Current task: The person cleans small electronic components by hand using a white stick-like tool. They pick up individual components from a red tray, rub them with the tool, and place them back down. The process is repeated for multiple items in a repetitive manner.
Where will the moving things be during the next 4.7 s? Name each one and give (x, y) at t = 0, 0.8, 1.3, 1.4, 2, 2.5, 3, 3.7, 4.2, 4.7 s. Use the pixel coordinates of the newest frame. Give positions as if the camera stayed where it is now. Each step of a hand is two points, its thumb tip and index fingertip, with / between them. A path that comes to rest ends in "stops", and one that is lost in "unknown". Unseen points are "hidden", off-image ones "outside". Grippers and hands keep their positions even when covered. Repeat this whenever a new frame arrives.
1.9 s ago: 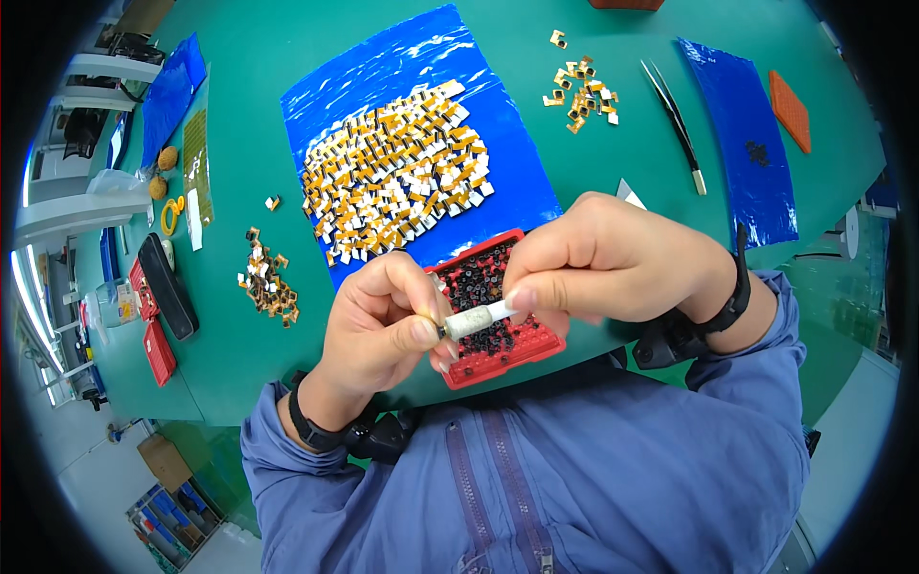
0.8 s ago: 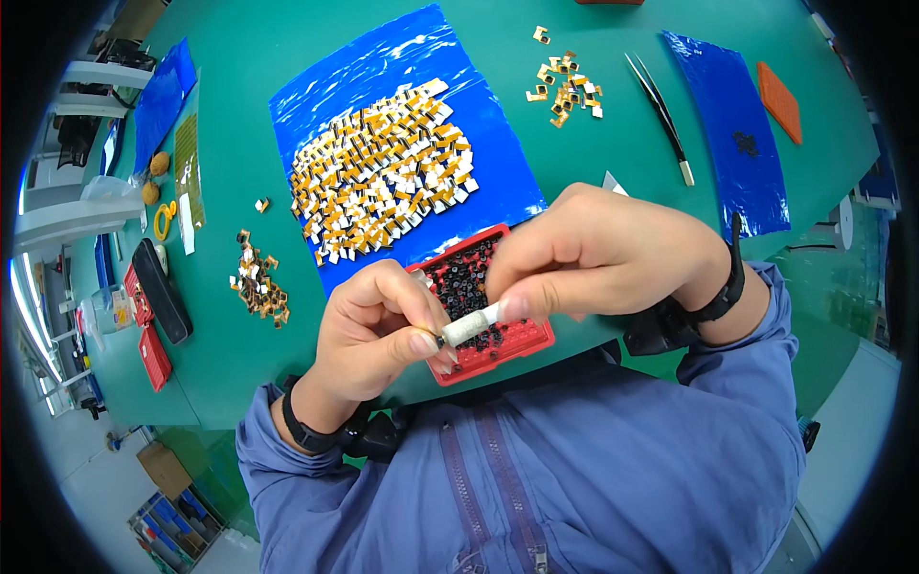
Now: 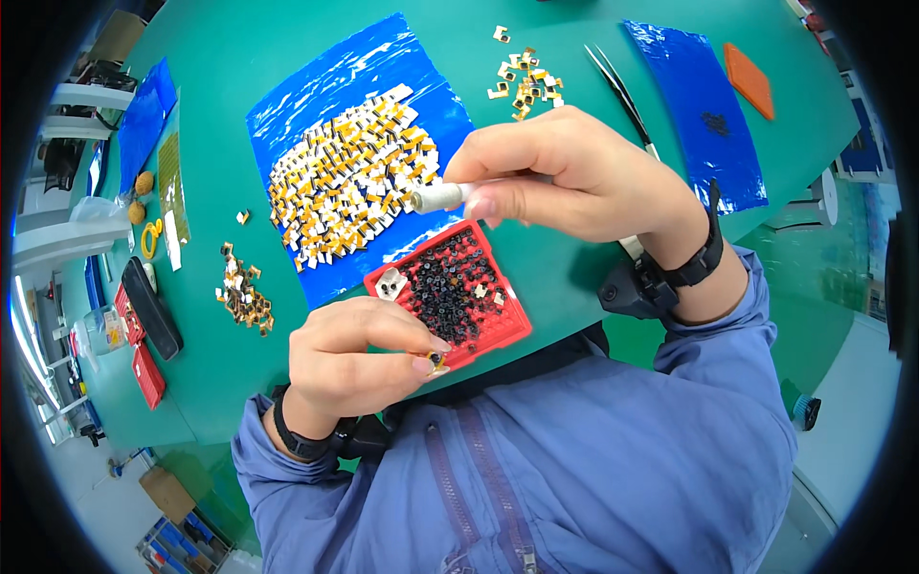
white stick tool: (459, 194) (614, 239) (650, 417) (634, 440) (612, 435) (597, 441) (595, 452) (590, 451) stops
small gold and black electronic component: (437, 362) (457, 386) (458, 386) (459, 385) (464, 381) (466, 381) (462, 390) (458, 392) (456, 395) (455, 402)
blade with cream taped handle: (629, 241) (604, 198) (562, 375) (538, 408) (527, 396) (521, 396) (521, 407) (537, 397) (541, 391) (543, 388)
left hand: (437, 363)/(429, 362) (459, 395)/(458, 402) (459, 393)/(463, 401) (456, 393)/(464, 400) (449, 391)/(465, 395) (451, 393)/(464, 394) (447, 399)/(466, 405) (452, 398)/(460, 404) (461, 405)/(453, 399) (463, 418)/(452, 404)
right hand: (470, 212)/(460, 200) (613, 225)/(629, 216) (587, 370)/(557, 350) (565, 407)/(539, 392) (547, 409)/(532, 388) (547, 405)/(528, 390) (550, 412)/(531, 398) (560, 404)/(532, 391) (554, 394)/(521, 387) (560, 387)/(521, 386)

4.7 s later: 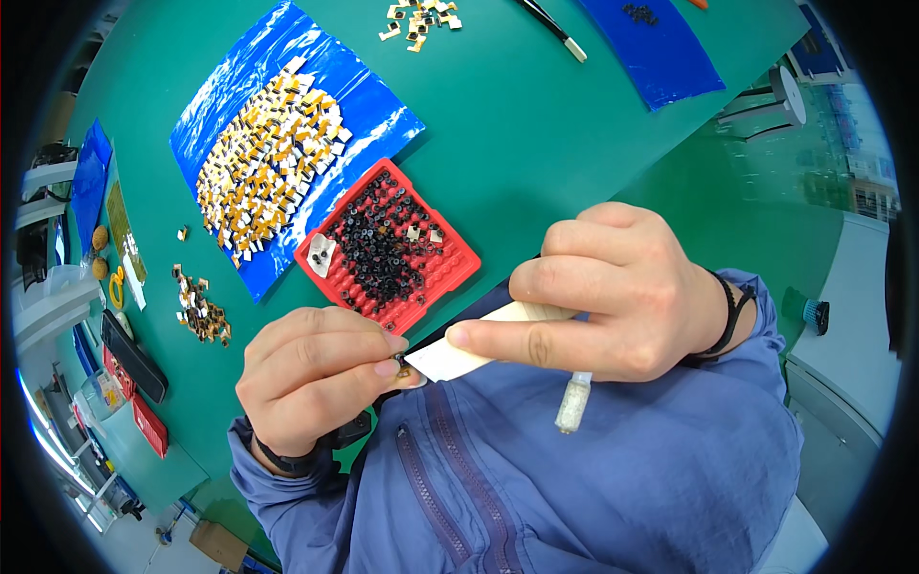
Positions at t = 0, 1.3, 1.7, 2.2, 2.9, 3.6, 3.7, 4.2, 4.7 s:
white stick tool: (580, 385) (575, 388) (570, 385) (563, 376) (553, 332) (578, 360) (576, 360) (574, 360) (566, 355)
small gold and black electronic component: (402, 363) (384, 384) (375, 384) (363, 380) (358, 366) (385, 345) (386, 344) (391, 337) (395, 325)
blade with cream taped handle: (498, 324) (483, 329) (475, 324) (465, 320) (475, 276) (488, 318) (487, 317) (485, 313) (484, 308)
left hand: (420, 381)/(394, 365) (404, 401)/(371, 373) (386, 400)/(359, 371) (364, 398)/(344, 363) (379, 390)/(346, 357) (409, 359)/(371, 340) (410, 359)/(372, 340) (411, 349)/(381, 340) (397, 334)/(385, 335)
right hand: (527, 322)/(471, 328) (511, 330)/(452, 339) (506, 324)/(446, 339) (500, 323)/(432, 337) (498, 284)/(455, 284) (499, 339)/(457, 322) (501, 339)/(457, 321) (502, 341)/(464, 318) (504, 327)/(469, 308)

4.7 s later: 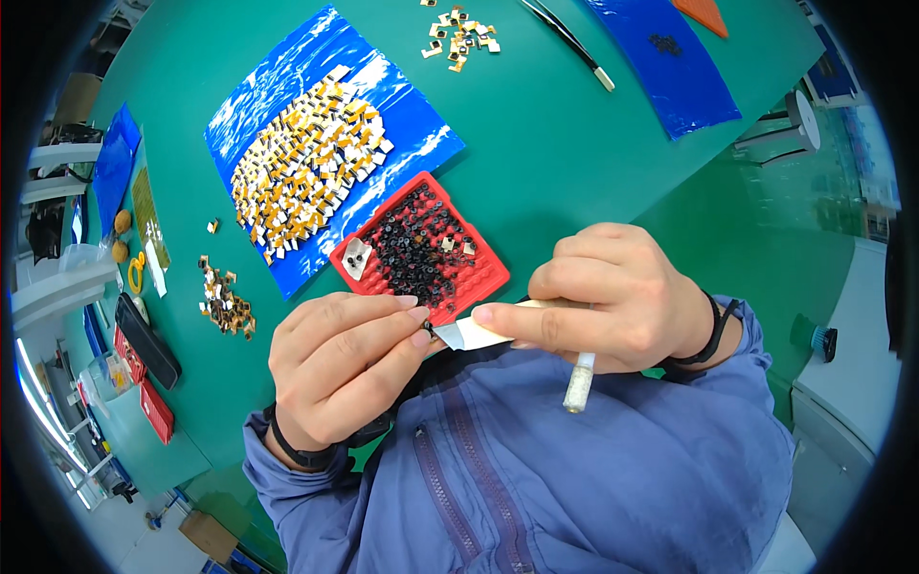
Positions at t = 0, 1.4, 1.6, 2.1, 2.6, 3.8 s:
white stick tool: (584, 364) (573, 364) (562, 364) (555, 350) (557, 333) (507, 356)
small gold and black electronic component: (428, 329) (405, 371) (391, 375) (377, 367) (375, 325) (394, 327)
blade with cream taped handle: (511, 317) (498, 321) (485, 323) (478, 309) (490, 287) (469, 284)
left hand: (427, 337)/(419, 337) (420, 392)/(390, 359) (393, 400)/(373, 361) (364, 387)/(356, 347) (377, 343)/(358, 315) (391, 339)/(372, 313)
right hand: (528, 336)/(498, 316) (519, 326)/(476, 329) (504, 322)/(462, 335) (494, 313)/(450, 320) (507, 301)/(465, 294) (470, 312)/(413, 303)

